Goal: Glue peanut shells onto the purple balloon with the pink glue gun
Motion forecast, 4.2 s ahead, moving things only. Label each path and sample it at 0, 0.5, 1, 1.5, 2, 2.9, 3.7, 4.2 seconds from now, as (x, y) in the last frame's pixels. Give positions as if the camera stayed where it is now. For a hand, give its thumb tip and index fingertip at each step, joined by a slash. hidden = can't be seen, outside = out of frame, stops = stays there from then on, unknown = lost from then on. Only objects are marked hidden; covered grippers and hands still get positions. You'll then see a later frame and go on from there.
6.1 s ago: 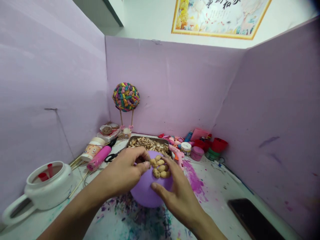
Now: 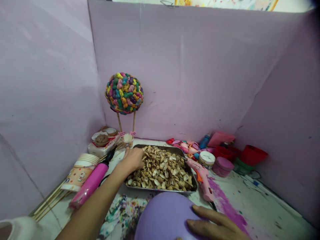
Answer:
purple balloon: hidden (158, 220) outside stops
pink glue gun: (201, 176) (201, 176) (201, 176) (201, 176) (201, 176) (211, 171) (223, 215) (243, 226)
peanut shell half: hidden (156, 156) outside outside outside (194, 234) outside (187, 231)
left hand: (139, 161)/(141, 161) (146, 161)/(155, 160) outside outside outside (197, 237)/outside outside (186, 236)/(185, 239)

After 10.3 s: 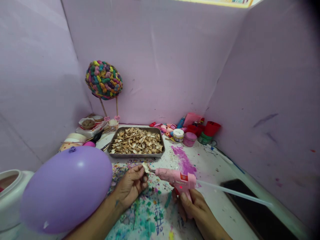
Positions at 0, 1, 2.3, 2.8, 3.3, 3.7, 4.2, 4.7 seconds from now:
right hand: (180, 191)/(175, 200) (177, 192)/(181, 212) unknown

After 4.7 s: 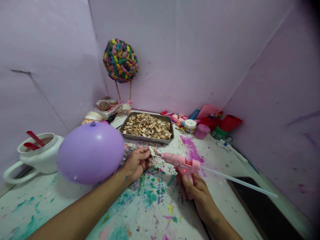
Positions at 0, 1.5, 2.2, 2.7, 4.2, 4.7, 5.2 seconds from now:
purple balloon: (91, 153) (91, 153) (91, 153) (98, 163) (135, 150) (132, 154) (132, 155)
pink glue gun: (183, 165) (185, 134) (187, 140) stops
peanut shell half: (153, 151) (154, 150) (57, 88) (85, 97) (77, 154) (124, 128) (131, 140)
left hand: (153, 153)/(149, 154) (155, 154)/(151, 158) (63, 92)/(65, 94) (88, 100)/(91, 104) (68, 149)/(84, 147) (124, 128)/(128, 129) (134, 143)/(132, 143)
right hand: (182, 174)/(183, 189) (185, 136)/(191, 141) (133, 136)/(126, 153) (132, 134)/(111, 150) (151, 160)/(150, 132) (157, 151)/(152, 131) (145, 154)/(151, 137)

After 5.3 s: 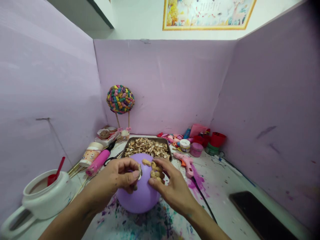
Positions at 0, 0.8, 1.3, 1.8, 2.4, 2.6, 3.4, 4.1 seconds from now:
purple balloon: (139, 184) (150, 184) (152, 184) (153, 184) (154, 182) (154, 183) (155, 183) (152, 182)
peanut shell half: (140, 173) (144, 168) (154, 172) (156, 172) (156, 171) (158, 173) (159, 172) (154, 171)
left hand: (142, 175)/(140, 174) (140, 171)/(147, 170) (145, 175)/(154, 177) (145, 175)/(153, 177) (148, 174)/(153, 168) (144, 171)/(148, 165) (151, 169)/(151, 173) (147, 166)/(145, 171)
right hand: (150, 181)/(152, 162) (158, 185)/(155, 163) (157, 186)/(155, 164) (157, 186)/(155, 164) (161, 184)/(158, 163) (165, 182)/(161, 163) (163, 169)/(159, 163) (158, 179)/(157, 155)

